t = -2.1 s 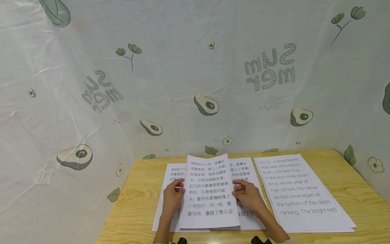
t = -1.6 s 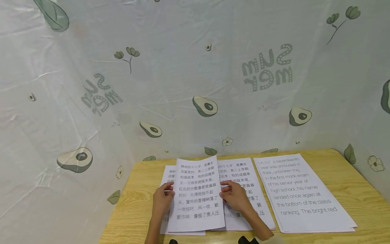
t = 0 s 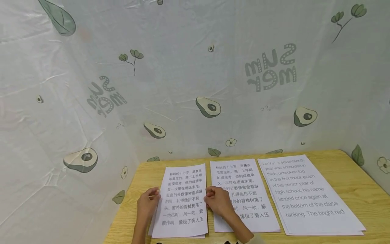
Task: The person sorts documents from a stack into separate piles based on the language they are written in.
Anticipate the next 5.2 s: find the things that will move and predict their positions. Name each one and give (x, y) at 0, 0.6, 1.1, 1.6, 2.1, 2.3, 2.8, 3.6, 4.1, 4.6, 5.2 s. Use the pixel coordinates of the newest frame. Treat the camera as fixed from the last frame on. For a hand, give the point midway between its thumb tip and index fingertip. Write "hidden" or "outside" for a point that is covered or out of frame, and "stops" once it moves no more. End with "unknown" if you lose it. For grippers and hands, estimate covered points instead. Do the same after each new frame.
left hand: (162, 192) (174, 187) (194, 185) (208, 184) (218, 183) (219, 183) (218, 183) (216, 184) (217, 185) stops
right hand: (208, 194) (215, 194) (227, 192) (241, 191) (253, 189) (258, 187) (267, 186) stops

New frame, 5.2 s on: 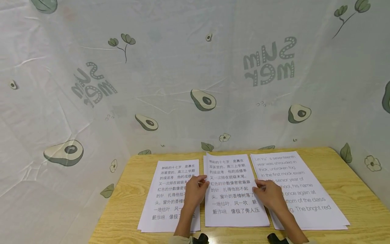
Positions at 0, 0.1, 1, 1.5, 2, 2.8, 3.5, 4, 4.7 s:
white sheet with Chinese text: (231, 188) (231, 188) (231, 187) (229, 184) (228, 182) (212, 185) (194, 189) (180, 191) (174, 192)
left hand: (212, 179) (212, 179) (211, 179) (207, 178) (205, 177) (191, 179) (173, 183) (160, 185) (154, 185)
right hand: (258, 185) (258, 184) (258, 182) (258, 180) (256, 178) (242, 182) (223, 186) (208, 188) (201, 189)

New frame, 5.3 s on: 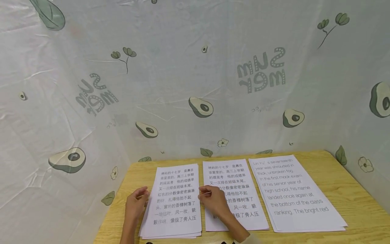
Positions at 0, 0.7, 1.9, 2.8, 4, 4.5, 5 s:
white sheet with Chinese text: (230, 192) (230, 192) (230, 192) (229, 192) (226, 193) (211, 194) (197, 197)
left hand: (151, 190) (179, 185) (207, 183) (210, 183) (204, 186) (190, 187) (176, 190)
right hand: (202, 193) (228, 189) (260, 185) (257, 186) (252, 186) (238, 188) (224, 192)

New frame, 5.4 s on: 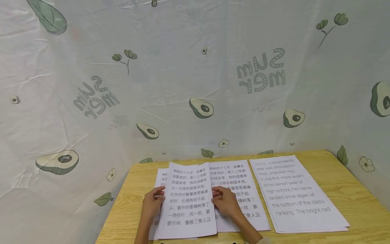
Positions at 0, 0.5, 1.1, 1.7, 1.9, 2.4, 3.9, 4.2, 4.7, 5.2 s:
white sheet with Chinese text: (188, 199) (178, 199) stops
left hand: (168, 192) (159, 193) (155, 193) (176, 187) (187, 186) (203, 185) (210, 187) (211, 186) (212, 186) (208, 186)
right hand: (215, 194) (205, 195) (204, 194) (223, 190) (232, 188) (248, 186) (259, 188) (258, 187) stops

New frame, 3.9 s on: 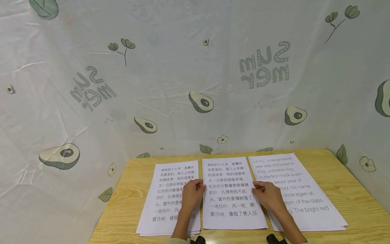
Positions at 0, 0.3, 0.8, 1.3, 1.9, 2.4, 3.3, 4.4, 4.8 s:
white sheet with Chinese text: (229, 191) (229, 190) (229, 190) (227, 189) (213, 189) (199, 191) (181, 195) (173, 196) (173, 196)
left hand: (208, 183) (208, 182) (210, 182) (206, 182) (192, 182) (179, 184) (162, 187) (152, 188) (159, 183)
right hand: (257, 186) (256, 185) (255, 184) (255, 182) (241, 182) (226, 185) (208, 188) (201, 188) (209, 188)

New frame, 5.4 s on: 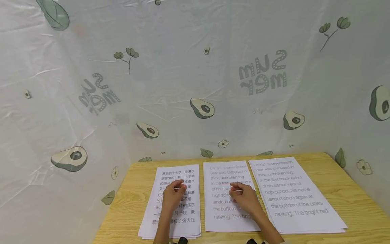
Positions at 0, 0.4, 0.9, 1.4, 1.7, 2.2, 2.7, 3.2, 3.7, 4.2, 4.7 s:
white sheet with English text: (231, 195) (231, 195) (231, 195) (231, 195) (231, 195) (231, 195) (231, 195) (230, 192) (231, 191) (235, 191) (250, 192)
left hand: (189, 184) (202, 183) (208, 184) (209, 186) (210, 188) (209, 187) (209, 187) (211, 185) (210, 185) (212, 184) (224, 184)
right hand: (233, 188) (249, 187) (258, 188) (257, 189) (257, 190) (257, 190) (257, 190) (256, 188) (257, 186) (262, 184) (275, 184)

